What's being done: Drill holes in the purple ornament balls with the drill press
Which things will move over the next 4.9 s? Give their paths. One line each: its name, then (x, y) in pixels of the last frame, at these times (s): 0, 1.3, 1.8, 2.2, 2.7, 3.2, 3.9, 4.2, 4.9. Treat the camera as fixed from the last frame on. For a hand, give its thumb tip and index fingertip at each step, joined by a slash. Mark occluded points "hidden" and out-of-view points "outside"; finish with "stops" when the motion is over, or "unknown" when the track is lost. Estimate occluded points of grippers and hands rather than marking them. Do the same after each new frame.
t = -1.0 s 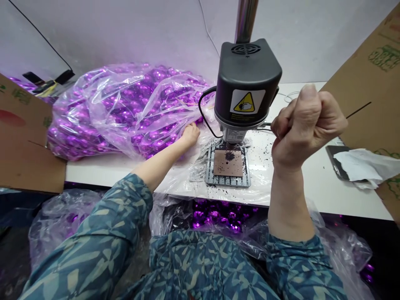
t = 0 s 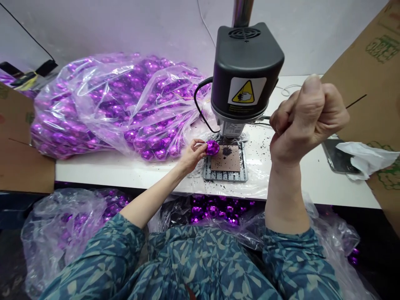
purple ornament ball: (212, 148) (226, 155) (227, 155) (224, 157) hidden hidden hidden hidden hidden
purple ornament ball: hidden hidden hidden hidden hidden hidden (217, 154) (221, 155) (227, 155)
drill press feed lever: (267, 118) (266, 122) (264, 128) (266, 117) (266, 115) (268, 115) (267, 118) (268, 118) (265, 122)
left hand: (209, 145)/(204, 143) (228, 159)/(225, 148) (227, 159)/(225, 149) (226, 164)/(221, 153) (200, 131)/(206, 129) unknown
right hand: (314, 79)/(294, 119) (300, 113)/(290, 144) (277, 142)/(281, 160) (310, 66)/(293, 114) (315, 65)/(294, 114) (314, 72)/(295, 118) (320, 73)/(298, 116) (312, 78)/(296, 119) (299, 113)/(291, 145)

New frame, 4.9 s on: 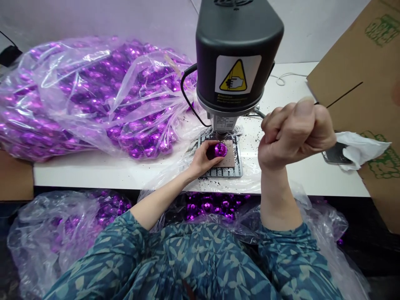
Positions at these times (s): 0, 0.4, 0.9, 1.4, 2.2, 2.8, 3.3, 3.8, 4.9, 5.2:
purple ornament ball: (221, 150) (220, 150) (216, 175) hidden hidden hidden hidden hidden hidden hidden
purple ornament ball: hidden hidden hidden hidden (191, 133) (214, 150) (220, 150) (220, 151) (215, 197) hidden
drill press feed lever: (259, 113) (258, 119) (260, 104) (262, 102) (261, 104) (263, 108) (263, 107) (259, 115) (262, 106) (261, 104)
left hand: (223, 158)/(217, 144) (223, 158)/(217, 144) (224, 182)/(217, 167) (184, 123)/(187, 118) (190, 134)/(190, 126) (215, 156)/(216, 144) (223, 157)/(218, 144) (223, 157)/(218, 144) (220, 201)/(218, 185) (185, 136)/(193, 133)
right hand: (300, 101)/(288, 139) (274, 138)/(277, 153) (316, 17)/(293, 84) (327, 16)/(290, 86) (327, 30)/(292, 94) (330, 31)/(296, 97) (320, 38)/(297, 102) (297, 113)/(286, 143) (322, 20)/(291, 91) (322, 27)/(292, 94)

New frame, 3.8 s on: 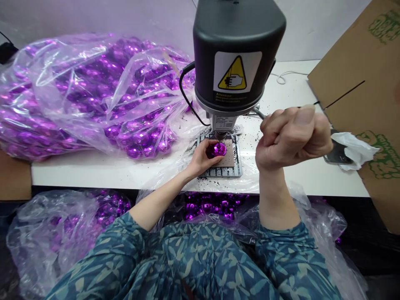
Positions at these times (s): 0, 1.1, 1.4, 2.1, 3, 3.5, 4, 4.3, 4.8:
purple ornament ball: (220, 150) (214, 197) hidden hidden hidden hidden hidden hidden hidden
purple ornament ball: hidden hidden hidden hidden (209, 144) (219, 149) stops
drill press feed lever: (259, 114) (263, 105) (262, 103) (263, 104) (263, 107) (263, 108) (260, 112) (259, 116) (259, 120)
left hand: (223, 157)/(217, 144) (219, 201)/(217, 185) (184, 135)/(193, 132) unknown
right hand: (299, 113)/(287, 143) (330, 12)/(294, 89) (329, 20)/(294, 93) (334, 21)/(294, 93) (333, 33)/(296, 97) (329, 37)/(299, 104) (306, 95)/(291, 138) (290, 124)/(281, 145) (280, 130)/(281, 152)

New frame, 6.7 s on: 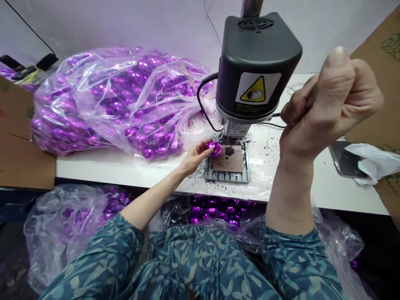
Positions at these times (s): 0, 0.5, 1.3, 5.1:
purple ornament ball: (215, 149) (227, 155) (229, 156) hidden
clear plastic bag of purple balls: (121, 103) (121, 103) (121, 103) (143, 99)
drill press feed lever: (277, 115) (278, 117) (272, 124) (280, 108)
left hand: (214, 149)/(214, 141) (228, 161)/(226, 147) (231, 163)/(227, 149) (48, 33)/(22, 39)
right hand: (341, 54)/(301, 104) (342, 58)/(309, 109) (307, 129)/(296, 154) (337, 47)/(306, 108)

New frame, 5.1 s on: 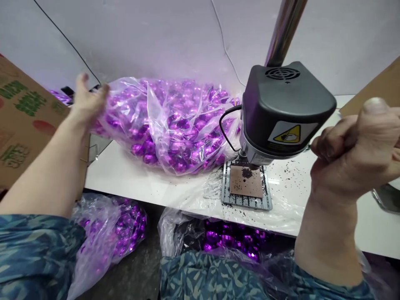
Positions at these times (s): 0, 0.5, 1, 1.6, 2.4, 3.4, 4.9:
clear plastic bag of purple balls: (168, 123) (169, 124) (162, 117) (162, 120) (156, 130) stops
left hand: (107, 78)/(88, 82) (130, 113)/(125, 114) (100, 87)/(93, 84) (131, 134)/(134, 134) (157, 131)/(157, 121) (211, 163)/(210, 159) (239, 178)/(236, 163)
right hand: (370, 102)/(341, 151) (372, 103)/(338, 147) (374, 103)/(339, 147) (370, 104)/(353, 156) (375, 104)/(360, 156) (376, 105)/(356, 155) (380, 114)/(346, 152)

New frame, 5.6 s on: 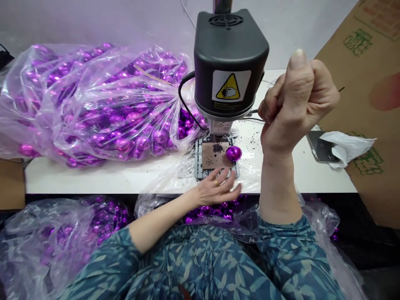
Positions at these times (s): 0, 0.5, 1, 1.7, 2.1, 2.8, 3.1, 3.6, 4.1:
purple ornament ball: (234, 153) (256, 155) (334, 160) outside (360, 196) (200, 158) (208, 153) (216, 156) (216, 153)
drill press feed lever: (255, 112) (256, 113) (265, 115) (268, 117) (269, 118) (253, 116) stops
right hand: (303, 50)/(280, 102) (301, 57)/(280, 105) (311, 54)/(275, 106) (302, 47)/(276, 109) (308, 48)/(274, 108) (305, 55)/(284, 105) (305, 56)/(282, 105) (304, 57)/(282, 106) (296, 78)/(280, 122)

